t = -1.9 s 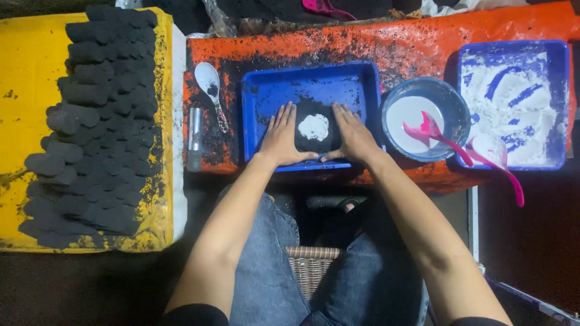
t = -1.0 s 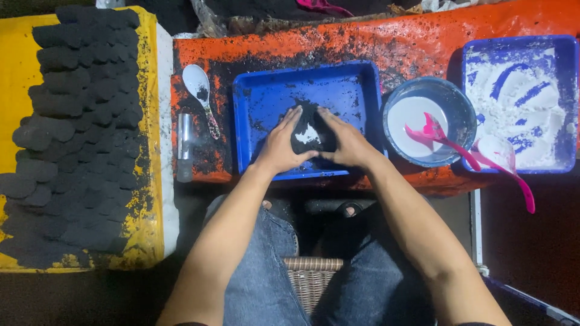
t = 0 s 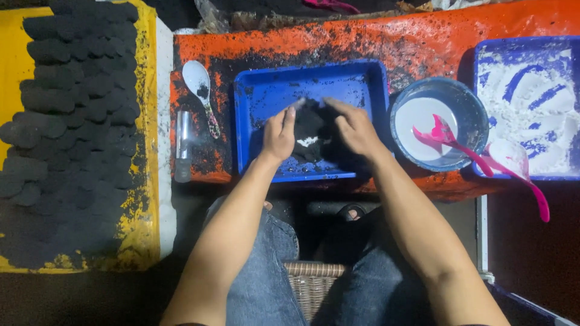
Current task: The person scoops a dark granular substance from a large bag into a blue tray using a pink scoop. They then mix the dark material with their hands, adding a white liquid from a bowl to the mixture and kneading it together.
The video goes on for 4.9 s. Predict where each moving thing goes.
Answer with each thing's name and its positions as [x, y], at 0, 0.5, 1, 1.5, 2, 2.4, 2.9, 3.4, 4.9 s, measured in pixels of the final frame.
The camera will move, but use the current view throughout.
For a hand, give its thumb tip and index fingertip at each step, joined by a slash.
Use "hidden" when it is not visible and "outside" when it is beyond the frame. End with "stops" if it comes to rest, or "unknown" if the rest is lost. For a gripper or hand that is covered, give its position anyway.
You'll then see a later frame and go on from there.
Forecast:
dark granular mixture: [311, 132] [311, 131] [309, 136] [311, 136] [310, 141] [313, 141] [315, 143] [314, 145] [307, 135]
left hand: [294, 101]/[303, 123] [291, 112]/[296, 106] [294, 107]/[305, 125] [286, 118]/[289, 117] [297, 123]/[302, 137] [307, 120]/[305, 112] [307, 125]/[308, 122] [306, 125]/[312, 123] [296, 170]/[284, 114]
right hand: [338, 117]/[324, 102] [338, 116]/[328, 98] [330, 117]/[315, 112] [347, 121]/[333, 108] [326, 127]/[312, 120] [319, 130]/[306, 114] [325, 138]/[317, 121] [321, 139]/[316, 121] [334, 167]/[327, 103]

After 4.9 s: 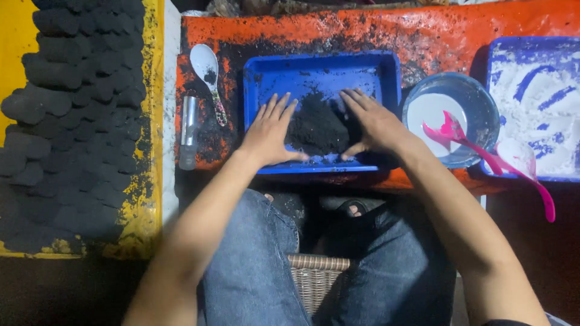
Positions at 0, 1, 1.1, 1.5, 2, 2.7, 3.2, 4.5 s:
dark granular mixture: [318, 125] [321, 122] [320, 120] [323, 120] [320, 118] [323, 113] [319, 120] [323, 121]
left hand: [306, 161]/[296, 103] [316, 145]/[313, 98] [317, 143]/[309, 96] [324, 143]/[317, 97] [318, 144]/[303, 97] [316, 122]/[311, 122] [318, 117]/[313, 106] [306, 111]/[289, 105]
right hand: [344, 159]/[340, 93] [339, 139]/[332, 98] [338, 140]/[332, 97] [334, 140]/[335, 100] [344, 131]/[343, 104] [337, 123]/[347, 98] [330, 119]/[317, 92] [344, 108]/[351, 87]

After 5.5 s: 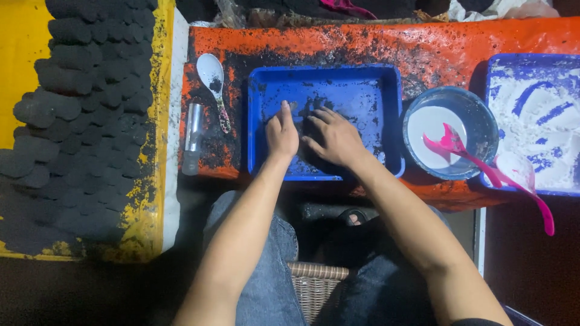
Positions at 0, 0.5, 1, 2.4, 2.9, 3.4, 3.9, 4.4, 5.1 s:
dark granular mixture: [314, 136] [314, 131] [316, 132] [328, 131] [327, 128] [319, 124] [320, 132] stops
left hand: [285, 99]/[292, 107] [286, 99]/[298, 112] [286, 96]/[298, 108] [283, 96]/[295, 102] [282, 94]/[292, 99] [293, 99]/[300, 106] [274, 94]/[288, 99] [275, 93]/[290, 99] [305, 98]/[304, 106]
right hand: [307, 141]/[309, 118] [308, 147]/[308, 128] [313, 135]/[317, 134] [304, 138]/[301, 114] [304, 149]/[298, 121] [305, 133]/[331, 101] [305, 138]/[311, 112] [316, 140]/[319, 126] [336, 117]/[334, 103]

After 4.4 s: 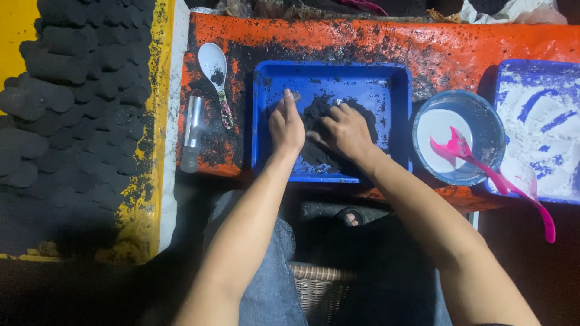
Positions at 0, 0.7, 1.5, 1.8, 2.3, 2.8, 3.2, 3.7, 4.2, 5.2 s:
dark granular mixture: [328, 134] [331, 130] [336, 129] [337, 135] [339, 130] [341, 134] [338, 129] [339, 131] [336, 129] [339, 135]
left hand: [285, 89]/[298, 96] [316, 96]/[312, 104] [323, 105]/[327, 109] [337, 111]/[337, 108] [344, 120]/[324, 110] [348, 123]/[335, 108] [345, 117]/[328, 102] [339, 114]/[323, 102] [346, 123]/[324, 106] [333, 109]/[333, 125]
right hand: [321, 139]/[325, 125] [345, 117]/[343, 102] [357, 114]/[357, 90] [343, 118]/[335, 103] [353, 134]/[351, 110] [348, 129]/[333, 104] [347, 127]/[344, 100] [357, 123]/[357, 100] [347, 130]/[345, 107] [355, 131]/[343, 112]

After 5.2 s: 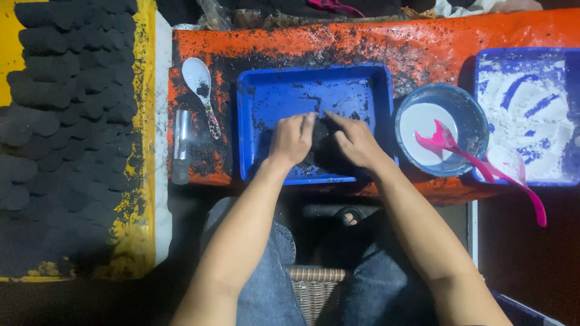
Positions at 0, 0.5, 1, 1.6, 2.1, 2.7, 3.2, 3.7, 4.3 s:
dark granular mixture: [324, 139] [331, 144] [326, 143] [319, 132] [314, 134] [313, 139] [311, 144] [311, 143] [311, 139]
left hand: [314, 113]/[316, 129] [322, 135]/[317, 119] [314, 166]/[294, 117] [296, 145]/[308, 105] [302, 143]/[297, 114] [286, 131]/[278, 110] [286, 129]/[280, 105] [284, 126]/[278, 102] [288, 123]/[280, 105]
right hand: [338, 134]/[326, 115] [342, 143]/[339, 118] [349, 157]/[354, 113] [329, 149]/[326, 103] [312, 132]/[318, 108] [306, 126]/[307, 119] [303, 126]/[310, 123] [304, 117]/[314, 116] [305, 130]/[314, 101]

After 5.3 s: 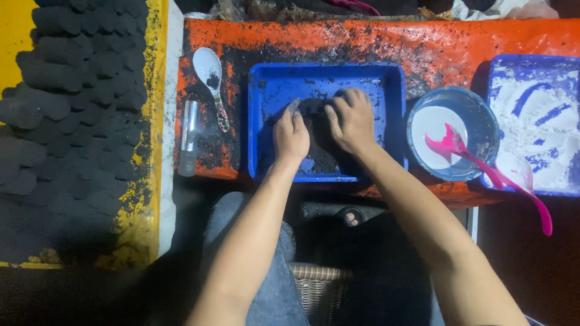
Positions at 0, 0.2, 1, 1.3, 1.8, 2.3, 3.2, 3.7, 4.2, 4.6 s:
dark granular mixture: [320, 132] [326, 132] [320, 134] [318, 134] [323, 132] [325, 130] [329, 134] stops
left hand: [300, 112]/[299, 104] [316, 119]/[313, 114] [276, 97]/[293, 109] [275, 97]/[295, 107] [301, 99]/[302, 97] [306, 100]/[307, 100] [325, 122]/[316, 111] [319, 134]/[310, 111] [330, 134]/[326, 114] [320, 131]/[324, 118]
right hand: [327, 108]/[334, 105] [332, 112]/[344, 95] [308, 142]/[314, 122] [312, 127]/[319, 128] [320, 139]/[319, 120] [317, 120]/[332, 92] [318, 129]/[320, 128] [324, 136]/[319, 112] [334, 122]/[329, 101] [322, 156]/[319, 103]

